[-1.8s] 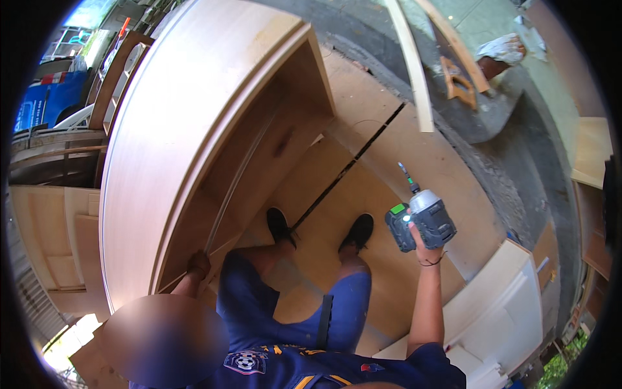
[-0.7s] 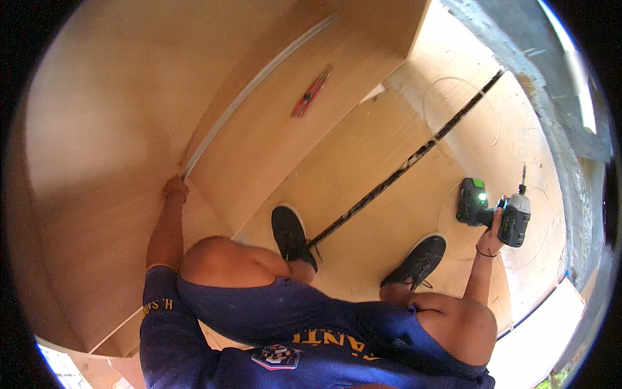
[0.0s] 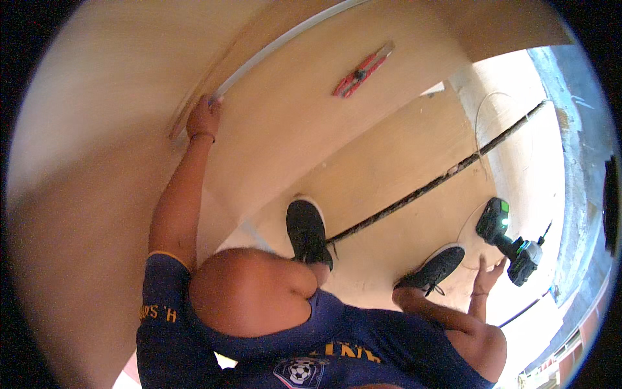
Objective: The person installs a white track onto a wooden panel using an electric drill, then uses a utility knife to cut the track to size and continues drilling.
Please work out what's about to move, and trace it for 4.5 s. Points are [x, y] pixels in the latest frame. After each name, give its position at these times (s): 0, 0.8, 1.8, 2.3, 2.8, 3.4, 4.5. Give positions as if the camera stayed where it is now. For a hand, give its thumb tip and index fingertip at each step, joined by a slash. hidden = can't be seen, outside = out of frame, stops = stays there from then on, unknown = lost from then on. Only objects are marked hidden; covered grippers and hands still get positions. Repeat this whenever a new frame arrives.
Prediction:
long white track strip: [264, 51] [264, 18] [213, 77] [237, 47] [243, 39] stops
left hand: [221, 97]/[209, 96] [206, 88]/[198, 89] [206, 98]/[194, 99] [192, 109]/[188, 111] [194, 113]/[190, 115] [193, 111]/[189, 115] [197, 119]/[189, 118]
right hand: [483, 256]/[504, 256] [453, 281]/[465, 273] [449, 187]/[442, 169] outside outside outside outside

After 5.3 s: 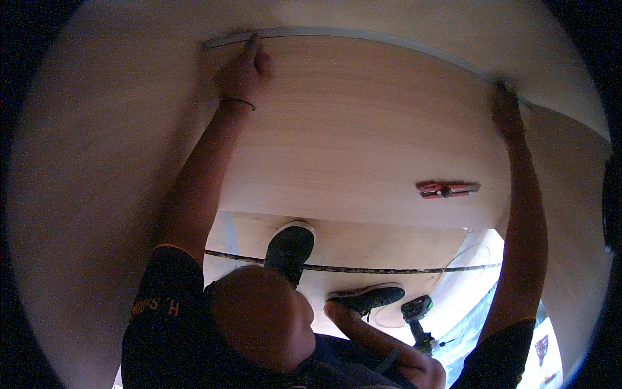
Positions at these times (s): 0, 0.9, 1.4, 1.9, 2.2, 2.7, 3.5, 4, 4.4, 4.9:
black cordless drill: [419, 329] [419, 329] [419, 329] [421, 331] [422, 324] [483, 296] [530, 146] [529, 146] [529, 146] [529, 155]
long white track strip: [389, 39] hidden hidden [433, 50] [418, 45] [411, 45] [405, 43] stops
left hand: [268, 54]/[260, 39] [261, 40]/[254, 25] [263, 27]/[256, 16] [355, 41]/[351, 27] [362, 39]/[356, 32] [368, 46]/[356, 37] [358, 41]/[351, 35] stops
right hand: [496, 100]/[500, 85] [471, 224]/[477, 206] [392, 319]/[389, 320] [418, 321]/[415, 319] [428, 321]/[425, 318] [492, 295]/[497, 283] [524, 125]/[525, 125] [523, 125]/[525, 127] [522, 125]/[524, 126] [528, 132]/[526, 131]

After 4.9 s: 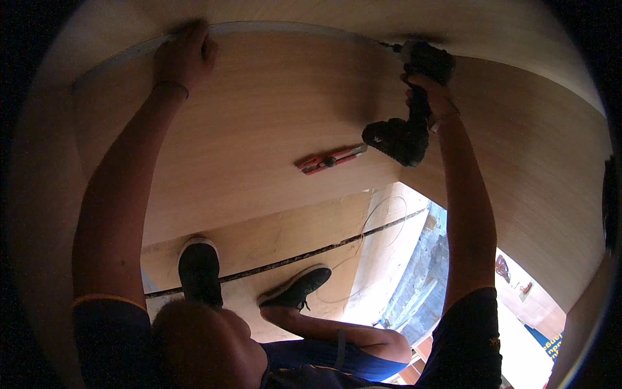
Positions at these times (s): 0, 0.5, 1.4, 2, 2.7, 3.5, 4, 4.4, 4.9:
black cordless drill: [416, 99] [377, 185] [372, 227] [371, 223] [418, 104] [409, 95] stops
long white track strip: [253, 26] [243, 34] [204, 71] [204, 71] [260, 30] [245, 29] stops
left hand: [209, 38]/[202, 33] [290, 107]/[278, 74] [297, 142]/[297, 134] [297, 144]/[296, 134] [230, 38]/[226, 36] stops
right hand: [409, 78]/[407, 77] [380, 169]/[368, 143] [366, 212]/[361, 186] [360, 210]/[358, 186] [411, 80]/[408, 84] [402, 68]/[398, 75] [396, 66]/[392, 72] [398, 65]/[396, 68] [398, 68]/[398, 70]

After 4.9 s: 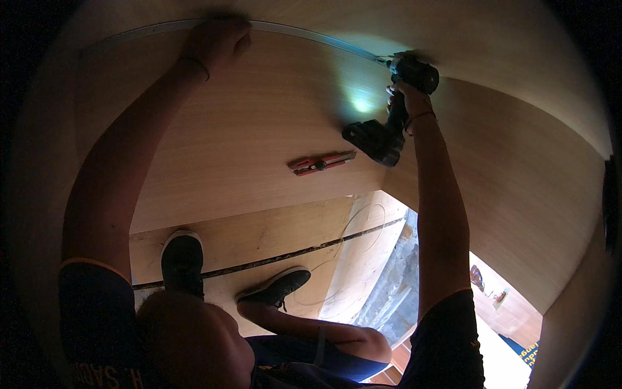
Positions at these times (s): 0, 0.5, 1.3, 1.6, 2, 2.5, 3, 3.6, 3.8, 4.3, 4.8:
black cordless drill: [398, 107] [396, 108] [396, 107] [397, 106] [387, 107] [309, 182] [309, 192] [296, 193] [294, 187] [293, 178] [293, 173]
long white track strip: [266, 26] [266, 27] [266, 28] [263, 28] [261, 34] [249, 53] stops
left hand: [242, 34]/[240, 32] [244, 34]/[239, 33] [243, 36]/[241, 32] [244, 35]/[241, 30] [239, 28]/[235, 21] [207, 97]/[216, 85] [220, 98]/[231, 95] [229, 90]/[239, 81] [225, 85]/[238, 76] [225, 84]/[236, 79] [228, 88]/[234, 89]
right hand: [392, 84]/[392, 85] [392, 82]/[392, 84] [392, 82]/[392, 84] [391, 80]/[392, 83] [384, 79]/[381, 84] [292, 179]/[295, 151] [287, 189]/[292, 160] [273, 191]/[274, 172] [273, 184]/[275, 163] [273, 176]/[275, 152] [275, 173]/[277, 150]

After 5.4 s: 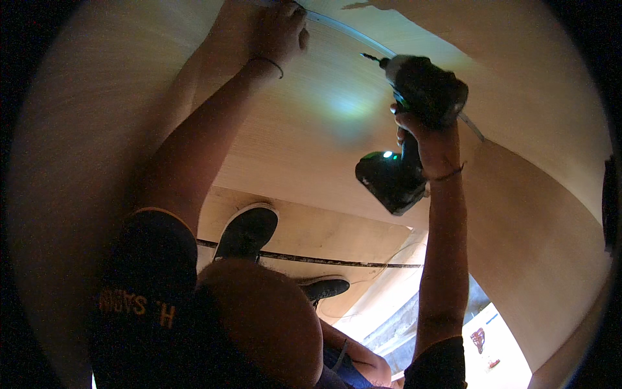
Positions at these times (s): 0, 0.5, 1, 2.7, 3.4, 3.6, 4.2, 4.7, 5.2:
black cordless drill: [413, 126] [376, 61] [375, 59] [377, 56] [377, 52] [377, 50] [374, 50] [375, 50] [368, 45]
long white track strip: [360, 37] [316, 18] [317, 21] [318, 20] [317, 19] [319, 19] [314, 19] [319, 20] [312, 19]
left hand: [305, 31]/[303, 16] [306, 27]/[304, 10] [312, 31]/[310, 9] [318, 36]/[315, 15] [316, 37]/[312, 20] [317, 37]/[315, 19] [311, 36]/[310, 18] [315, 34]/[314, 20] [314, 29]/[315, 13]
right hand: [397, 118]/[401, 105] [353, 59]/[361, 61] [358, 54]/[366, 59] [359, 58]/[367, 48] [363, 54]/[365, 44] [364, 54]/[367, 43] [362, 56]/[368, 43] [362, 54]/[366, 41] [354, 49]/[363, 36]

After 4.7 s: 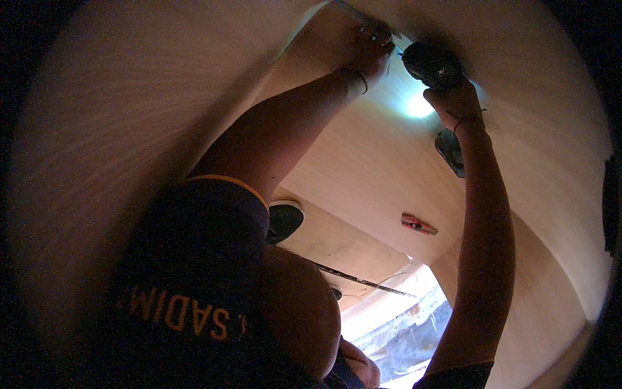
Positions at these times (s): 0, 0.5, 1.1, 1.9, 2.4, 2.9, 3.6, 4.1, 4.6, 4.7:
long white track strip: [398, 47] [393, 43] [394, 40] [385, 40] [390, 44] stops
left hand: [386, 55]/[388, 42] [387, 51]/[393, 37] [383, 56]/[387, 41] [361, 43]/[354, 16] [366, 46]/[357, 18] [365, 45]/[356, 16] [365, 45]/[357, 19] [361, 45]/[355, 18] [356, 47]/[347, 19] [357, 47]/[347, 17]

